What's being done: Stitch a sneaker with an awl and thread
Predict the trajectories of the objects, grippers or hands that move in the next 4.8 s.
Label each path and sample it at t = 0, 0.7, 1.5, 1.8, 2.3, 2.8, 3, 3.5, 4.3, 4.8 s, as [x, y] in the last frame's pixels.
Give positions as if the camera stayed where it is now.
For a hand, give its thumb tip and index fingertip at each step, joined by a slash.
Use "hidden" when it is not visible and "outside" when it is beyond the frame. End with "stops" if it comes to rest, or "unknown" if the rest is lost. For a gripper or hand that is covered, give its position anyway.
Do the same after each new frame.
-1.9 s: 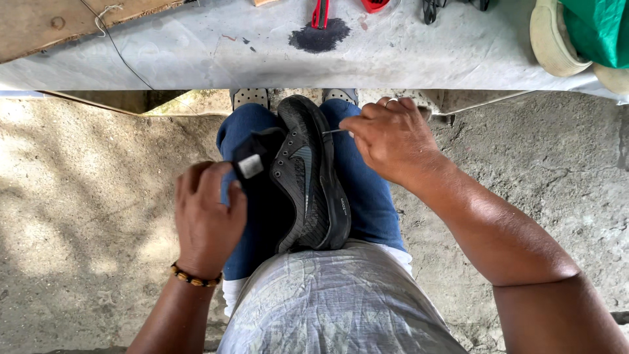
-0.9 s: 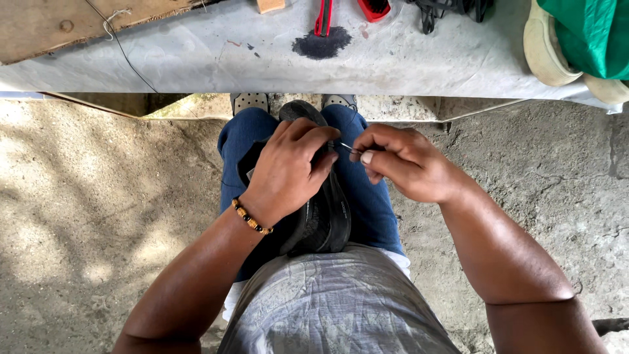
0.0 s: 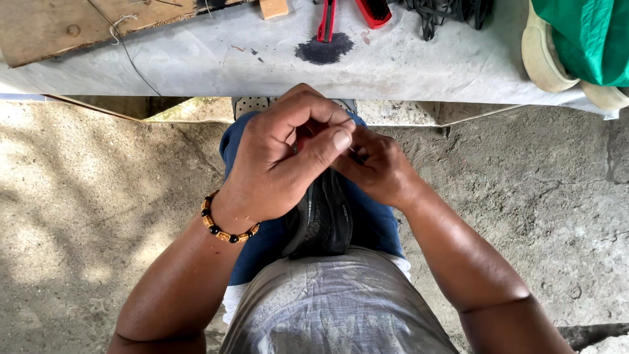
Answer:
black sneaker: [319, 197] [319, 197] [319, 197] [319, 197] [313, 186] stops
wooden-handled stitching awl: [360, 153] [370, 149] [389, 140] [375, 146] [361, 152] [374, 175] [365, 151] [345, 150] [345, 150] [340, 149]
black thread: [348, 122] [350, 136] [369, 132] [367, 108] hidden hidden hidden hidden hidden hidden
left hand: [343, 129]/[343, 129] [342, 138]/[341, 141] [348, 153]/[352, 147] [360, 124]/[363, 114] [272, 181]/[274, 170] [278, 172]/[273, 172] [280, 171]/[277, 162] [280, 180]/[280, 161] [280, 169]/[280, 162] [248, 158]/[231, 175]
right hand: [334, 156]/[337, 141] [373, 148]/[356, 127] [393, 136]/[383, 125] [343, 151]/[347, 157] [358, 144]/[346, 123] [367, 140]/[358, 157] [342, 146]/[341, 142] [316, 159]/[341, 161] stops

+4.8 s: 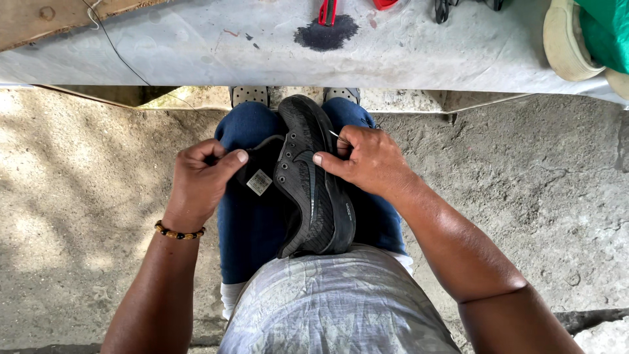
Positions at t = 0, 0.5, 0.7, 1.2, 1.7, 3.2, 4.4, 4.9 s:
wooden-handled stitching awl: [342, 142] [390, 144] [385, 124] [357, 165] [356, 178] [356, 178] [361, 158] [359, 156]
left hand: [245, 151]/[227, 169] [229, 152]/[211, 150] [275, 191]/[266, 184] [276, 196]/[269, 154] [262, 171]/[270, 115] [331, 231]/[320, 181] [313, 182]/[308, 175] [315, 179]/[310, 172]
right hand: [317, 154]/[344, 155] [381, 100]/[376, 102] [380, 129]/[371, 115] [341, 187]/[341, 152] [330, 210]/[349, 162] [342, 200]/[343, 167] [373, 167]/[354, 150] [375, 164]/[353, 150]

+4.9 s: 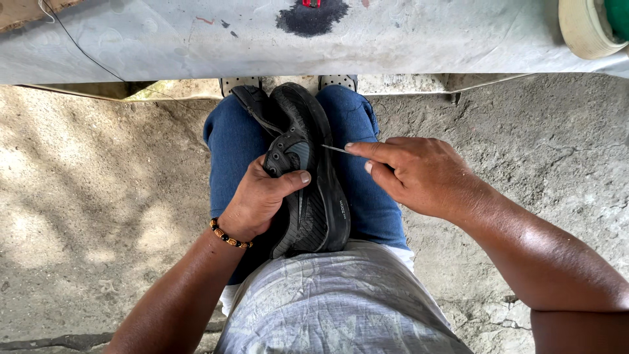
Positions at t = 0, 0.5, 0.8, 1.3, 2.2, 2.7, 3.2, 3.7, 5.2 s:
wooden-handled stitching awl: [354, 153] [342, 143] [334, 138] [332, 138] [346, 140] [335, 142] [331, 144] [351, 129] [343, 138]
left hand: [309, 176]/[304, 169] [311, 174]/[307, 169] [310, 177]/[303, 173] [310, 175]/[302, 170] [231, 194]/[236, 186] [283, 197]/[292, 206] [303, 173]/[303, 175] [296, 159]/[299, 173] [242, 175]/[244, 150]
right hand: [371, 161]/[348, 146] [373, 144]/[341, 140] [359, 142]/[331, 136] [352, 145]/[328, 136] [358, 147]/[346, 136] [340, 146]/[346, 145] [327, 139]/[337, 143] [327, 151]/[362, 146] [359, 134]/[345, 136]

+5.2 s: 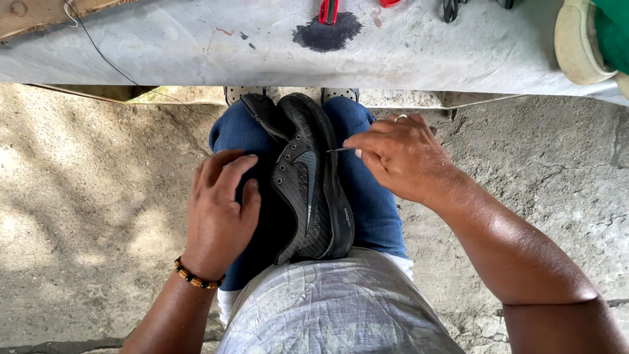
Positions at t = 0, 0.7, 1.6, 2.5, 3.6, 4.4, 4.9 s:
black sneaker: [311, 179] [316, 179] [327, 193] stops
wooden-handled stitching awl: [349, 148] [365, 153] [409, 165] [414, 138] [445, 144] [452, 156] [360, 158]
black thread: [331, 151] [338, 151] [365, 158] [387, 136] [399, 92] [456, 73] [367, 160]
left hand: [249, 181]/[253, 157] [281, 169]/[292, 144] [348, 103]/[357, 88] [362, 135]/[366, 138] [373, 113]/[373, 117] [290, 121]/[300, 102] [265, 163]/[266, 161]
right hand: [364, 145]/[351, 146] [367, 152]/[356, 149] [387, 182]/[386, 150] [412, 139]/[407, 112] [398, 151]/[405, 109] [458, 113]/[446, 93] [362, 158]/[350, 135]

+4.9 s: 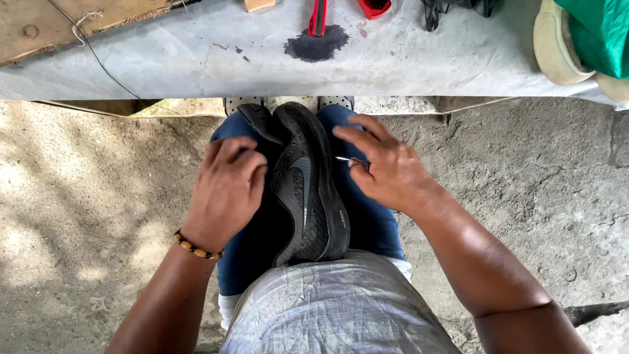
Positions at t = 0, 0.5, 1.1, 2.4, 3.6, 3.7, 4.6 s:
wooden-handled stitching awl: [352, 160] [368, 154] [339, 172] [383, 161] [383, 172] [384, 176] [360, 176]
black thread: [359, 162] [356, 143] hidden [363, 160] [369, 146] stops
left hand: [261, 169]/[262, 166] [262, 170]/[265, 162] [262, 164]/[245, 163] [231, 151]/[216, 131] [312, 186]/[313, 178] [311, 188]/[310, 181] [304, 192]/[302, 185]
right hand: [354, 160]/[342, 139] [358, 158]/[353, 156] [309, 172]/[336, 168] [382, 166]/[372, 148] [400, 190]/[387, 164] [398, 191]/[388, 172] [367, 182]/[346, 164]

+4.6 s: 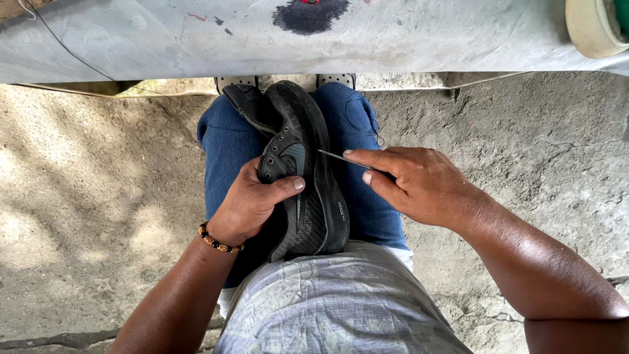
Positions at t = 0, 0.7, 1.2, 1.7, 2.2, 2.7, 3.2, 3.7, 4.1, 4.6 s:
wooden-handled stitching awl: [362, 165] [340, 152] [329, 145] [327, 144] [341, 147] [335, 150] [328, 149] [341, 134] [355, 141] [341, 151]
black thread: [374, 136] [374, 136] [374, 136] [374, 136] [374, 136] [374, 136] [361, 139] [348, 143] [337, 146] [328, 148]
left hand: [302, 181]/[299, 172] [304, 178]/[300, 171] [305, 182]/[298, 176] [304, 176]/[297, 170] [307, 178]/[300, 188] [225, 212]/[238, 203] [289, 179]/[303, 166] [277, 179]/[295, 167] [222, 173]/[241, 145] [270, 173]/[261, 159]
right hand: [369, 172]/[346, 152] [371, 159]/[341, 147] [359, 150]/[329, 145] [346, 148]/[324, 145] [360, 145]/[338, 139] [340, 150]/[342, 149] [333, 147]/[337, 149] [323, 162]/[351, 152] [360, 140]/[355, 166] [349, 159]/[339, 159]

